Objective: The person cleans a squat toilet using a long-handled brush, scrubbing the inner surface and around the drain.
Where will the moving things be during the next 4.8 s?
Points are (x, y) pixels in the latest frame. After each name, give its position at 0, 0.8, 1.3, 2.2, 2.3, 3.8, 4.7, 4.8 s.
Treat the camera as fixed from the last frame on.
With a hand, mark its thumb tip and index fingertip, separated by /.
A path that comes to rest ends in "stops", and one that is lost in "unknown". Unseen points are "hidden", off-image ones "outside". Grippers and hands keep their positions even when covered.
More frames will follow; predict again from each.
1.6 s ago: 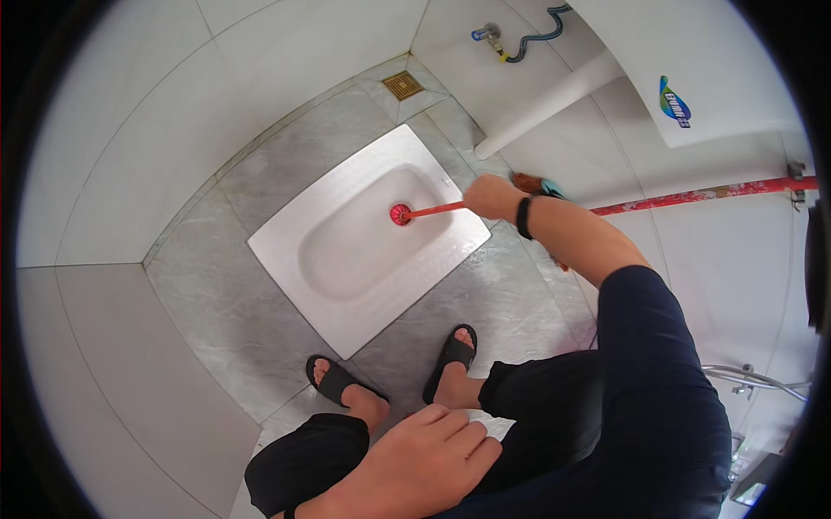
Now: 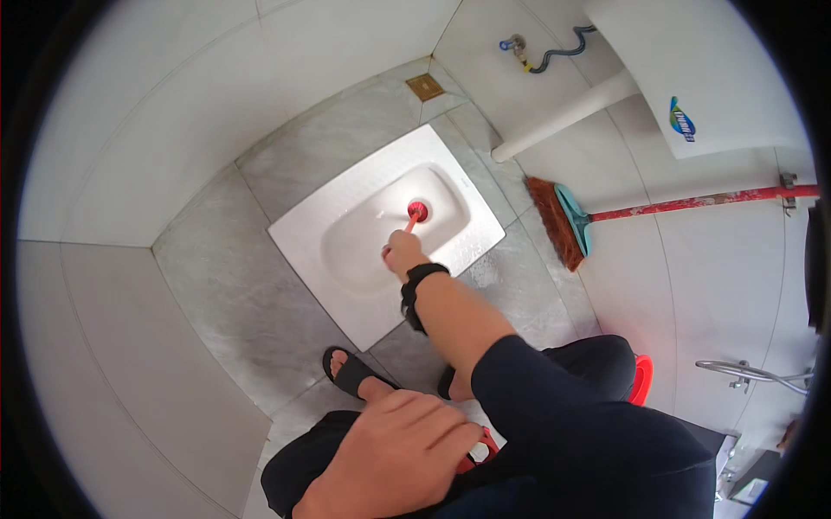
red long-handled toilet brush: (410, 224) (423, 221) (417, 226) (411, 216) (414, 217) (402, 198) (358, 190) (345, 189)
left hand: (443, 442)/(469, 430) (469, 428)/(470, 422) (467, 438)/(464, 433) (499, 449)/(490, 445) (505, 449)/(495, 444) (501, 450)/(492, 440) (478, 432)/(492, 413) (480, 435)/(494, 416)
right hand: (387, 245)/(389, 245) (442, 223)/(446, 225) (435, 233)/(441, 238) (433, 228)/(436, 229) (436, 227)/(438, 227) (396, 171)/(401, 168) (366, 181)/(378, 192) (353, 179)/(366, 190)

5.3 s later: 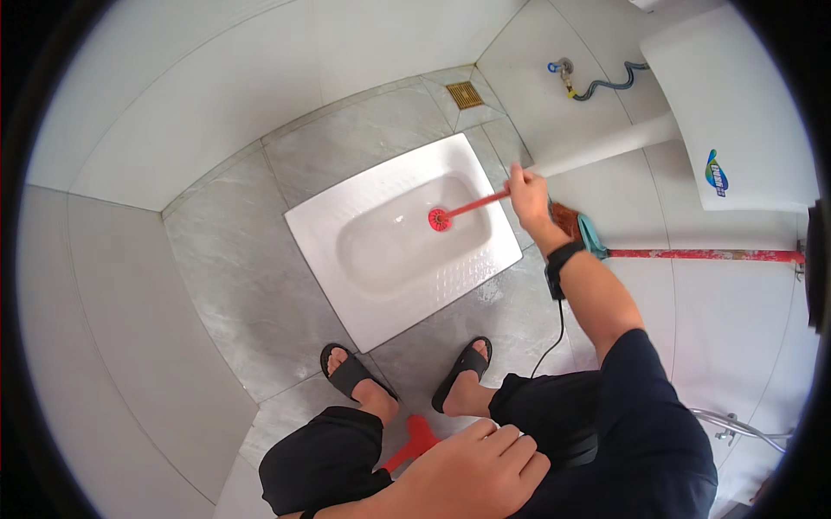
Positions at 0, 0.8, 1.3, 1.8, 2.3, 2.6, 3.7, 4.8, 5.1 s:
red long-handled toilet brush: (476, 204) (488, 243) (463, 262) (415, 309) (415, 307) (431, 295) (498, 218) (546, 277) (539, 272)
left hand: (522, 472)/(515, 463) (550, 473)/(554, 469) (558, 493)/(557, 492) (569, 509)/(565, 504) (556, 513)/(549, 511) (547, 503)/(541, 504) (567, 514)/(550, 499) (404, 397)/(419, 388) (428, 399)/(439, 391)
right hand: (511, 161)/(506, 184) (542, 230)/(529, 250) (526, 251)/(514, 275) (444, 333)/(450, 346) (455, 349)/(447, 341) (480, 337)/(473, 315) (571, 236)/(564, 224) (577, 323)/(576, 312) (565, 321)/(565, 309)

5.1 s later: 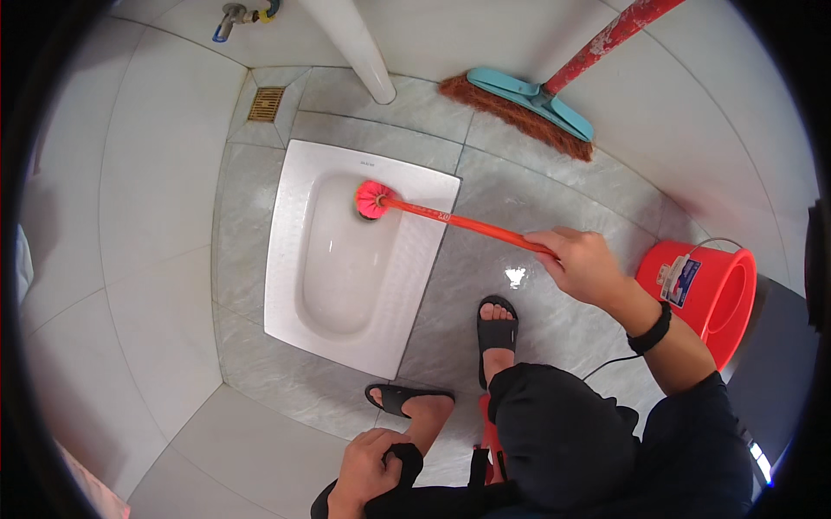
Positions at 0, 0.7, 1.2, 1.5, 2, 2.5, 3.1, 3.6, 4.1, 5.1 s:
red long-handled toilet brush: (457, 222) (398, 212) (331, 244) (342, 243) (356, 230) (382, 220) (373, 227) (381, 221) (379, 229) (375, 226)
left hand: (393, 451)/(403, 438) (385, 458)/(394, 442) (399, 490)/(410, 470) (401, 499)/(412, 482) (411, 504)/(414, 489) (420, 515)/(420, 501) outside/(425, 502) outside/(430, 510) outside/(415, 518) outside
right hand: (545, 252)/(535, 236) (474, 203)/(466, 195) (362, 235)/(370, 231) (368, 224)/(379, 215) (383, 212)/(387, 201) (407, 225)/(411, 212) (398, 224)/(398, 216) (404, 219)/(407, 209) (389, 230)/(397, 236) (379, 228)/(377, 229)

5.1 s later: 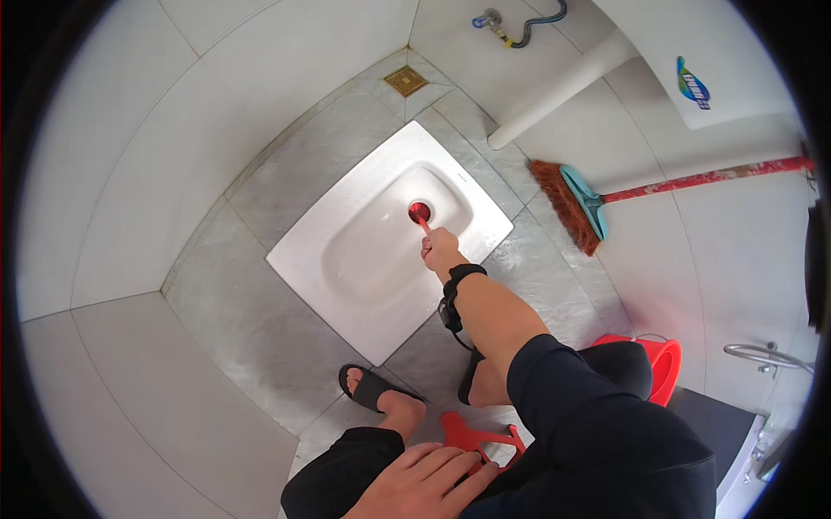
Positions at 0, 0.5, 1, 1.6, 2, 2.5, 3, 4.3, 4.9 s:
red long-handled toilet brush: (425, 226) (418, 227) (426, 228) (419, 232) (416, 230) (434, 220) (389, 235) (423, 228) (388, 247)
left hand: (460, 486)/(485, 461) (470, 496)/(495, 470) (498, 484)/(539, 464) (478, 518)/(501, 495) outside/(506, 502) outside/(481, 500) (409, 517)/(437, 493) (212, 450)/(197, 443) (205, 461)/(187, 453)
right hand: (426, 229)/(425, 229) (425, 230)/(422, 228) (438, 248)/(440, 246) (429, 242)/(432, 244) (422, 243)/(425, 244) (419, 248)/(420, 249) (389, 260)/(388, 260) (428, 239)/(426, 244) (414, 256)/(410, 256)

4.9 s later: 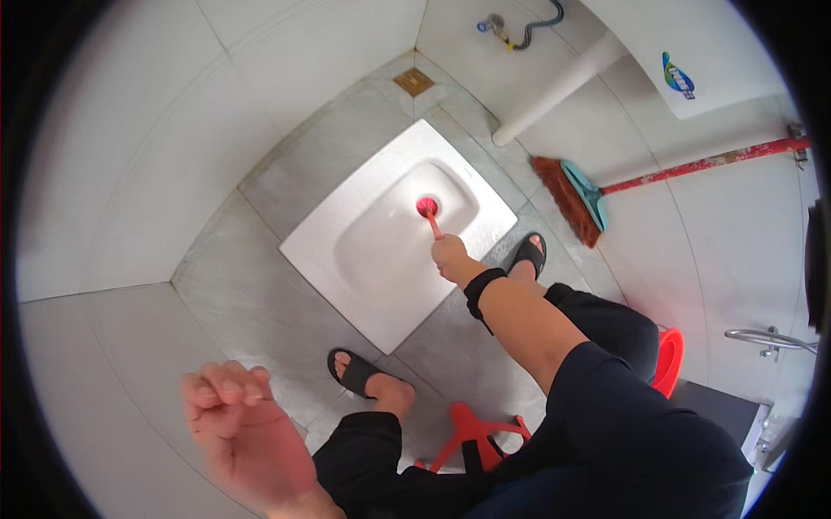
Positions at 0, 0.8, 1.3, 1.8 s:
red long-handled toilet brush: (434, 224) (474, 194) (464, 209) (450, 210)
left hand: (247, 390)/(229, 379) (262, 382)/(250, 371) (277, 406)/(242, 403) (260, 424)/(232, 407)
right hand: (458, 234)/(455, 234) (496, 183)/(504, 188) (476, 210)/(480, 222) (442, 231)/(444, 232)

